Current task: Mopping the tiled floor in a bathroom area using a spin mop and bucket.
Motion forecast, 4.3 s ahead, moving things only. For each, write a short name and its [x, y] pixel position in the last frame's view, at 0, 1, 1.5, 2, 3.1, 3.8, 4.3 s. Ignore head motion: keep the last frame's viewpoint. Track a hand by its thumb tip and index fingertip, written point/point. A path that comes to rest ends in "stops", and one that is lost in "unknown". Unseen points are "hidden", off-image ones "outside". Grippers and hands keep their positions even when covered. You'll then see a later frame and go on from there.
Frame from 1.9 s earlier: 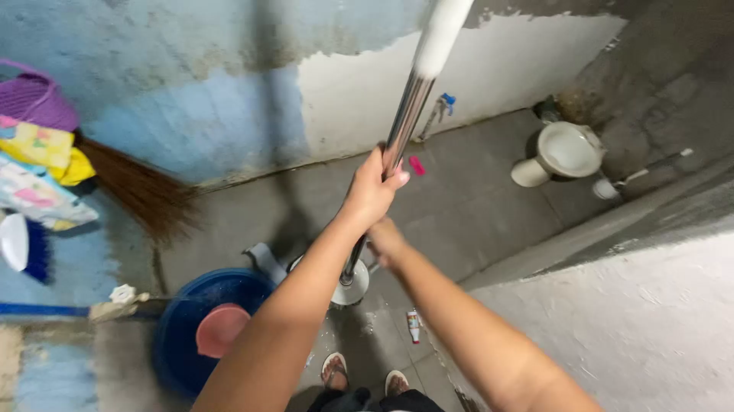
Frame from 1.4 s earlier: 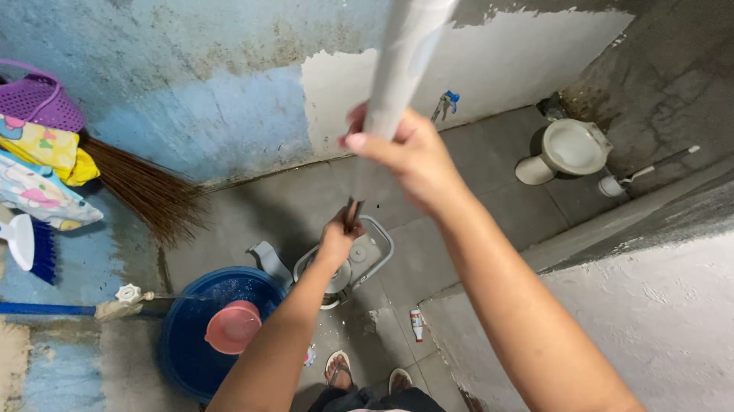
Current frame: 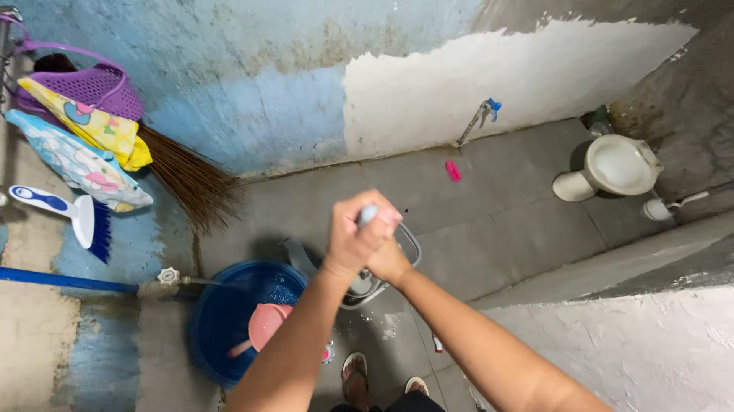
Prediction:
spin mop with steel and white handle: [366, 235] [402, 215] [331, 231] [271, 270] [275, 254] [286, 208] [276, 209]
grey mop bucket lid: [298, 255] [298, 255] [298, 255] [298, 255] [292, 222] [355, 220] [347, 213]
left hand: [391, 212]/[391, 221] [448, 202]/[434, 209] [358, 240]/[355, 242] [326, 248]/[321, 246] [286, 232]/[297, 238] [294, 221]/[293, 219] [268, 232]/[270, 234]
right hand: [348, 240]/[349, 220] [367, 237]/[369, 213] [376, 281]/[373, 260] [371, 272]/[363, 257] [306, 230]/[304, 225] [375, 235]/[370, 228] [359, 201]/[364, 201]

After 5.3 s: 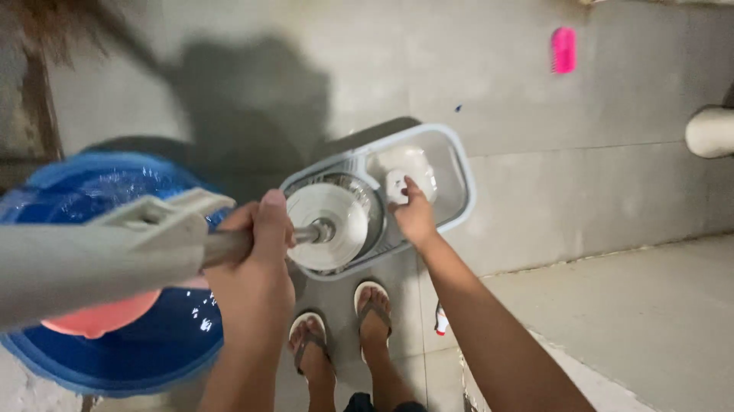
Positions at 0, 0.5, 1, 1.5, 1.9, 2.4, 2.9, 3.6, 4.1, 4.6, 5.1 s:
spin mop with steel and white handle: [212, 246] [254, 235] [262, 249] [284, 239] [314, 216] hidden hidden outside hidden outside hidden
left hand: [273, 199]/[288, 236] [343, 211]/[352, 251] [361, 225]/[364, 243] [379, 223]/[371, 239] [374, 263]/[366, 252] outside unknown
right hand: [392, 205]/[409, 175] [374, 251]/[389, 223] [383, 237]/[398, 209] [384, 236]/[397, 212] [379, 297]/[387, 217] unknown

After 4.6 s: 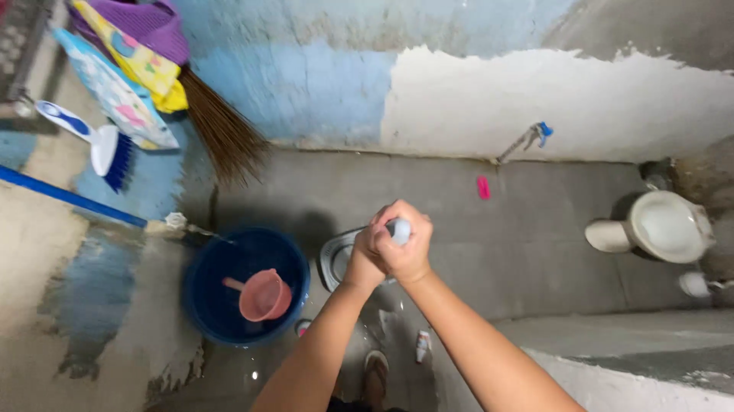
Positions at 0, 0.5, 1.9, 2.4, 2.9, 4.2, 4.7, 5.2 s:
spin mop with steel and white handle: [390, 238] [402, 219] [416, 182] [388, 253] [363, 242] [268, 225] [217, 270] outside
left hand: [402, 240]/[395, 225] [413, 226]/[410, 210] [436, 195]/[422, 162] [403, 254]/[397, 238] [371, 261]/[355, 241] [260, 221]/[232, 200] [187, 265]/[169, 244] outside
right hand: [379, 227]/[385, 229] [395, 202]/[400, 204] [413, 132]/[426, 159] [388, 243]/[389, 246] [364, 221]/[371, 210] [294, 258]/[287, 242] [262, 308]/[268, 288] outside

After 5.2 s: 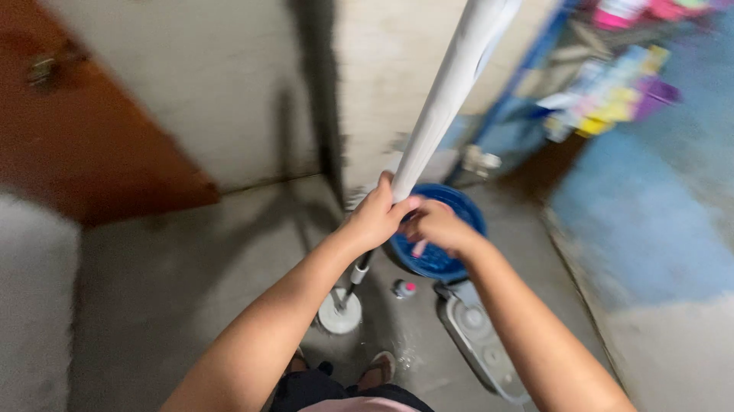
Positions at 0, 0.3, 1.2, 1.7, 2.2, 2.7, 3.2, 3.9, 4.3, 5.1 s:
spin mop with steel and white handle: [396, 195] [211, 221] outside [68, 358] [55, 302] [104, 242] [139, 224] [44, 294] [71, 251] [194, 127]
left hand: [416, 202]/[398, 182] [246, 228]/[222, 209] [101, 403]/[117, 395] [112, 326]/[119, 340] [98, 280]/[109, 283] [143, 228]/[143, 236] [177, 216]/[180, 222] [82, 286]/[89, 287] [120, 246]/[97, 257] [239, 131]/[209, 135]
right hand: [406, 234]/[392, 218] [229, 204]/[188, 166] outside [87, 398]/[102, 367] [59, 356]/[61, 337] [97, 287]/[114, 252] [151, 271]/[152, 240] [66, 328]/[66, 298] [98, 288]/[99, 259] [212, 169]/[222, 142]

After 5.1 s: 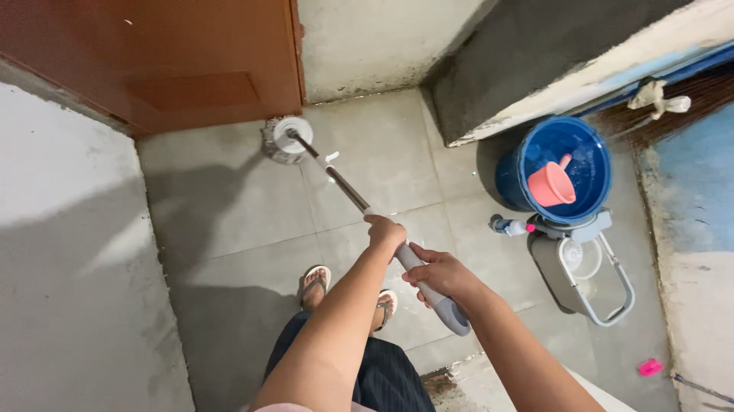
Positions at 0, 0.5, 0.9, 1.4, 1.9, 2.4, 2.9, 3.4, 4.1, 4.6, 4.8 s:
spin mop with steel and white handle: [370, 215] [352, 222] [255, 241] [296, 242] [350, 239] [341, 299] [361, 311] [347, 318] [387, 316] [391, 327] [396, 349]
left hand: [398, 227]/[361, 218] [372, 230]/[337, 226] [269, 248]/[269, 257] [330, 240]/[308, 250] [378, 249]/[341, 252] [356, 313]/[338, 312] [367, 333]/[347, 323] [357, 334]/[335, 328] [391, 334]/[376, 329] [398, 354]/[369, 325] [403, 382]/[373, 348]
right hand: [405, 279]/[407, 246] [394, 284]/[386, 257] [277, 286]/[286, 255] [329, 265]/[319, 257] [377, 276]/[376, 260] [355, 359]/[358, 323] [350, 364]/[363, 341] [353, 373]/[363, 350] [396, 365]/[401, 342] [392, 384]/[403, 360] outside/[407, 387]

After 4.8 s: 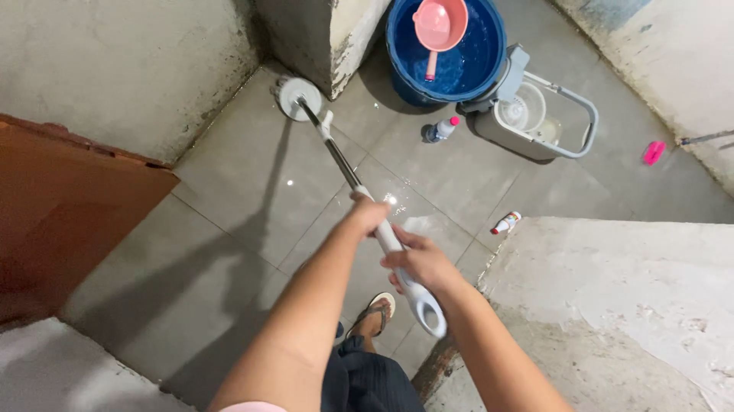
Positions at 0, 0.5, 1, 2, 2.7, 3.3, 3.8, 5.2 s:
spin mop with steel and white handle: [362, 196] [360, 214] [332, 224] [423, 218] [406, 208] [448, 221] [414, 354] outside
left hand: [389, 207]/[351, 197] [376, 208]/[375, 214] [348, 222]/[341, 224] [388, 197]/[398, 211] [403, 198]/[404, 200] [383, 249]/[369, 234] [391, 346]/[409, 306] [318, 397]/[324, 392]
right hand: [384, 263]/[384, 227] [402, 293]/[392, 246] [370, 282]/[363, 247] [440, 287]/[436, 237] [430, 256]/[424, 226] [447, 274]/[449, 243] outside outside

